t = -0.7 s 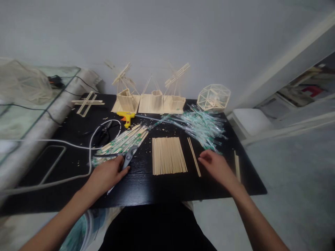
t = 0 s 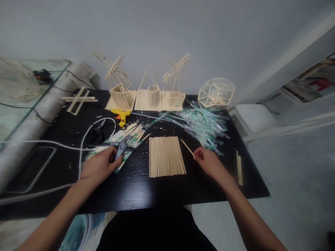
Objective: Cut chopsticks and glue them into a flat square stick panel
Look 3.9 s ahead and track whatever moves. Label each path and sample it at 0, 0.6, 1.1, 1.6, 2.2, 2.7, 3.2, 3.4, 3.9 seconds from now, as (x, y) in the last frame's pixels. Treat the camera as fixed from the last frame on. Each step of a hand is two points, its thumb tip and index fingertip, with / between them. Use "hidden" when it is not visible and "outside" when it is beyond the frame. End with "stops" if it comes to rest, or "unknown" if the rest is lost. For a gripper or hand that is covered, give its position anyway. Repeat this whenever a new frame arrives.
grey metal shears: (121, 149) (124, 143) stops
left hand: (122, 156)/(113, 159) (129, 155)/(123, 159) (127, 153)/(123, 157) (127, 152)/(124, 156) (127, 152)/(123, 156) (127, 152)/(124, 156) (137, 154)/(136, 156) (152, 157)/(153, 156) (159, 156)/(160, 158)
right hand: (195, 157)/(194, 155) (196, 150)/(196, 148) (167, 134)/(166, 134) (165, 133)/(166, 133) (166, 132)/(166, 131) (184, 129)/(183, 128) (170, 150)/(171, 146) (162, 153)/(164, 151) (164, 158)/(162, 157)

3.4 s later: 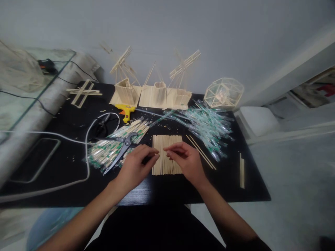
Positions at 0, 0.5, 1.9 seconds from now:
right hand: (167, 152)/(169, 150) (169, 156)/(166, 155) (203, 152)/(201, 149)

